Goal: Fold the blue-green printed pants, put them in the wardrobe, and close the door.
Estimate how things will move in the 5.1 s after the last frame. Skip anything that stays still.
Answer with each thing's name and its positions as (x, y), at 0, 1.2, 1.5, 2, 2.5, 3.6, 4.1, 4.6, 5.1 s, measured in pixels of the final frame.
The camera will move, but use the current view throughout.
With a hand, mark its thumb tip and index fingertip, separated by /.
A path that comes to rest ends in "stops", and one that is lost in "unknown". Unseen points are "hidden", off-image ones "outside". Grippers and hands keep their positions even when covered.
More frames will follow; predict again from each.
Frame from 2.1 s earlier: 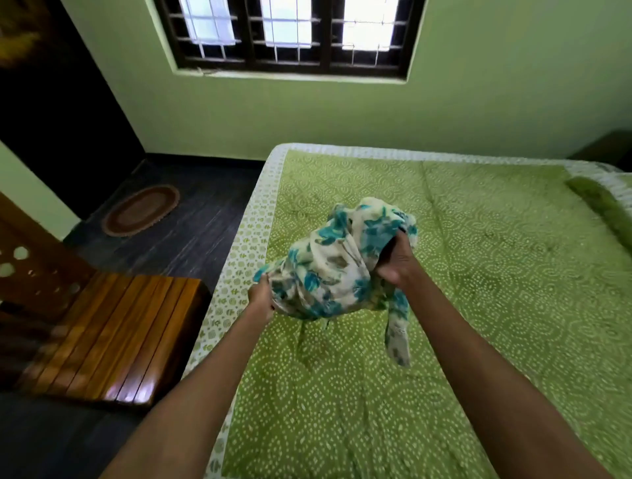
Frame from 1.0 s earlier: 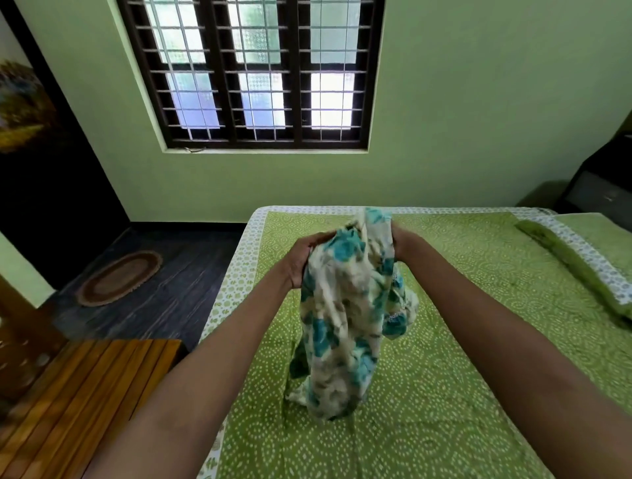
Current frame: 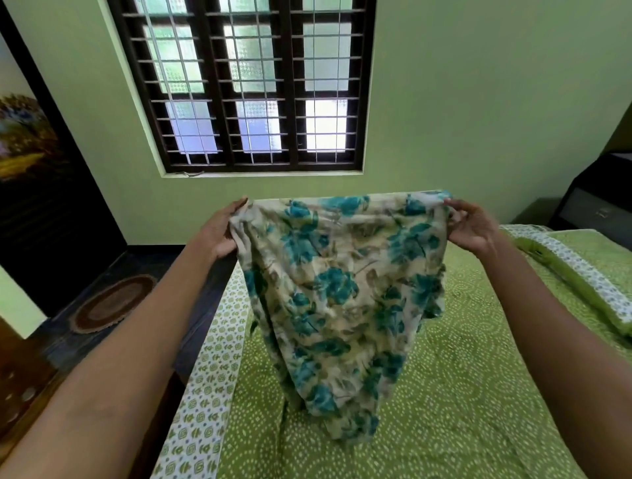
blue-green floral printed garment: (341, 301) (333, 309) (339, 317) (339, 312) (336, 310) (329, 349) (337, 363) (332, 355) (341, 331)
left hand: (255, 209)/(263, 214) (238, 219)/(235, 211) (241, 222)/(238, 219) (244, 220)/(250, 207) (242, 225)/(241, 213) (224, 286)/(223, 281) (293, 267)/(304, 267) (339, 258)/(359, 252) (338, 234)/(342, 230)
right hand: (435, 210)/(428, 212) (443, 219)/(441, 218) (455, 234)/(460, 225) (449, 229)/(450, 217) (454, 228)/(451, 214) (440, 316)/(427, 310) (356, 282)/(345, 280) (346, 264)/(331, 253) (388, 303)/(372, 296)

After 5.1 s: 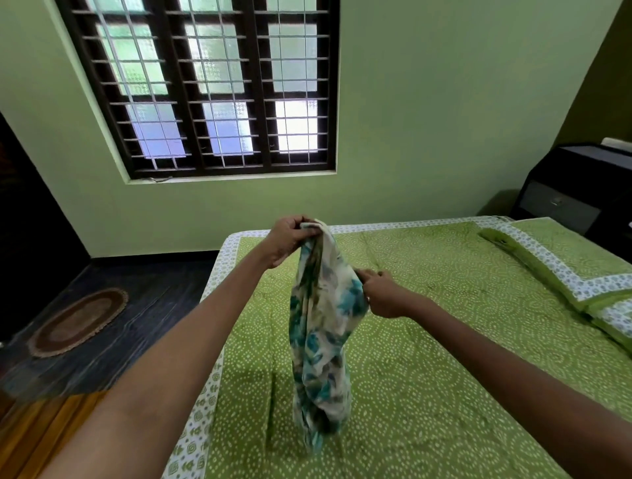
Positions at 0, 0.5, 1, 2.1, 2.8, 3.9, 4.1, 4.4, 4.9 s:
blue-green floral printed garment: (323, 331) (328, 314) (392, 340) (564, 375) (565, 257) (524, 415) (519, 417) stops
left hand: (315, 234)/(318, 230) (289, 247)/(298, 242) (357, 249)/(349, 245) (572, 247)/(567, 244) (566, 190)/(561, 190) outside (526, 478)/(509, 459) outside/(506, 456) outside/(501, 455)
right hand: (367, 299)/(351, 294) (389, 266)/(397, 266) (479, 264)/(473, 266) outside outside outside outside/(538, 477) (522, 458)/(541, 444) (521, 423)/(550, 419)

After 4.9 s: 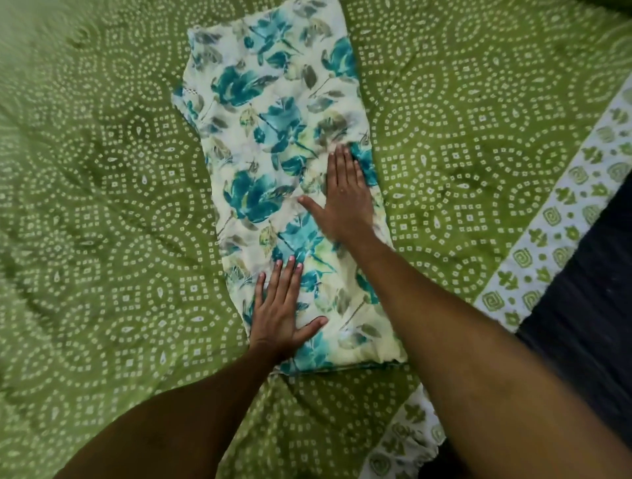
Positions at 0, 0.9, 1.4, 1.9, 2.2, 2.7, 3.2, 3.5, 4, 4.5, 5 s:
blue-green floral printed garment: (291, 183) (291, 183) (297, 197) (299, 196) (302, 201) (308, 199) (304, 200) (306, 203) (303, 202) (303, 199) (307, 196)
left hand: (325, 309)/(296, 262) (291, 294)/(285, 262) (246, 214)/(215, 196) (227, 194)/(222, 190) (222, 157)/(224, 167) (243, 143)/(233, 137) (227, 186)/(222, 185) (250, 190)/(235, 171) (295, 261)/(317, 246) (256, 221)/(251, 211) (257, 174)/(269, 182)
right hand: (301, 195)/(337, 152) (297, 295)/(351, 264) (239, 251)/(283, 210) (255, 238)/(282, 206) (257, 238)/(282, 208) (262, 239)/(283, 216) (272, 255)/(293, 221) (277, 243)/(289, 222) (290, 206)/(320, 193) (260, 230)/(304, 209) (267, 230)/(306, 207)

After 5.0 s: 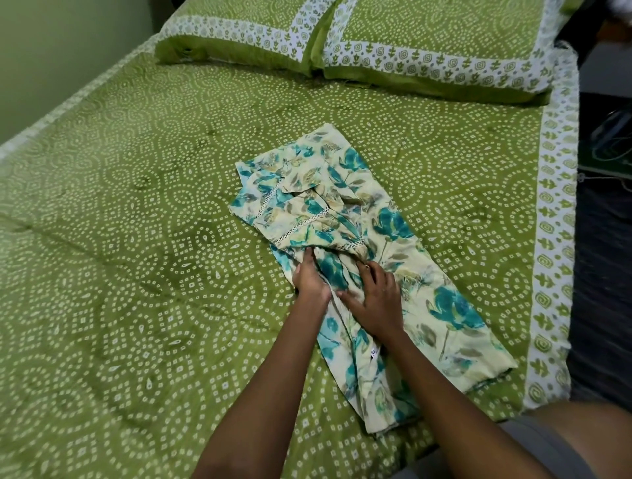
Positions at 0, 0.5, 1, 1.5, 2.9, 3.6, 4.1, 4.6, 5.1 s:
blue-green floral printed garment: (354, 259) (352, 261) (353, 262) (345, 266) (346, 267) (343, 268) (341, 270) (337, 276) (336, 278)
left hand: (318, 247)/(322, 254) (289, 248)/(303, 247) (219, 250)/(227, 245) (169, 308)/(167, 305) (300, 227)/(300, 222) (195, 352)/(196, 320) (184, 340)/(175, 336) (144, 328)/(152, 334) (176, 335)/(127, 344)
right hand: (340, 289)/(359, 266) (334, 301)/(362, 269) (336, 304)/(363, 270) (335, 307)/(363, 269) (368, 299)/(382, 289) (343, 308)/(337, 295) (250, 374)/(250, 370) (197, 376)/(200, 375) (212, 358)/(206, 343)

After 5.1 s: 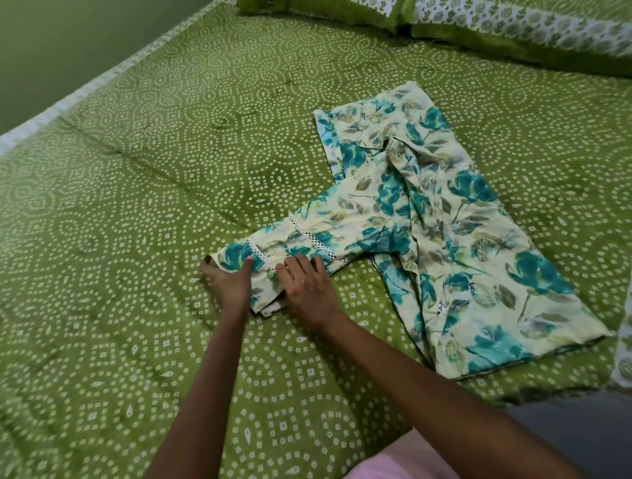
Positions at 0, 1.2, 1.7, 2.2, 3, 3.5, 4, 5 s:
blue-green floral printed garment: (415, 227) (413, 221) (415, 225) (412, 222) (428, 230) (439, 235) (438, 236) (435, 242)
left hand: (252, 259)/(207, 260) (239, 256)/(218, 239) (316, 215)/(316, 195) (295, 256)/(250, 229) (421, 292)/(394, 266) (471, 390)/(459, 366) (455, 384)/(450, 360) (438, 262)/(414, 239)
right hand: (286, 283)/(282, 268) (386, 267)/(378, 263) (335, 225)/(334, 205) (350, 204)/(378, 180) (498, 302)/(487, 289) (590, 344)/(575, 327) (583, 331)/(564, 310) (478, 308)/(466, 303)

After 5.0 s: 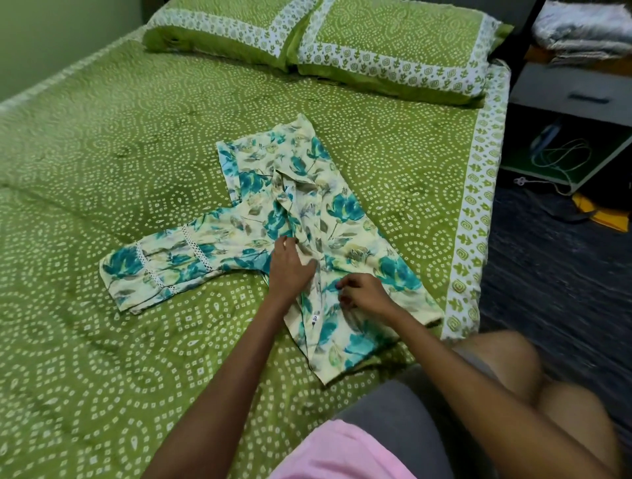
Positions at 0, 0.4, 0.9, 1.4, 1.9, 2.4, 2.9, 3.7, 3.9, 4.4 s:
blue-green floral printed garment: (308, 242) (301, 242) (287, 232) (279, 217) (274, 218) (269, 221) (265, 216) (279, 225) stops
left hand: (313, 259)/(294, 242) (282, 206)/(279, 206) (270, 172)/(273, 163) (240, 156)/(240, 146) (224, 160)/(213, 153) (236, 163)/(225, 136) (226, 160)/(219, 144) (226, 157)/(223, 160) (216, 152)/(218, 158) (213, 171)/(219, 177)
right hand: (346, 292)/(337, 290) (308, 242)/(315, 234) (299, 197)/(303, 182) (279, 152)/(279, 153) (264, 137)/(262, 142) (263, 128)/(259, 132) (236, 110)/(233, 110) (300, 276)/(306, 262) (301, 263)/(306, 266) (278, 300)/(283, 292)

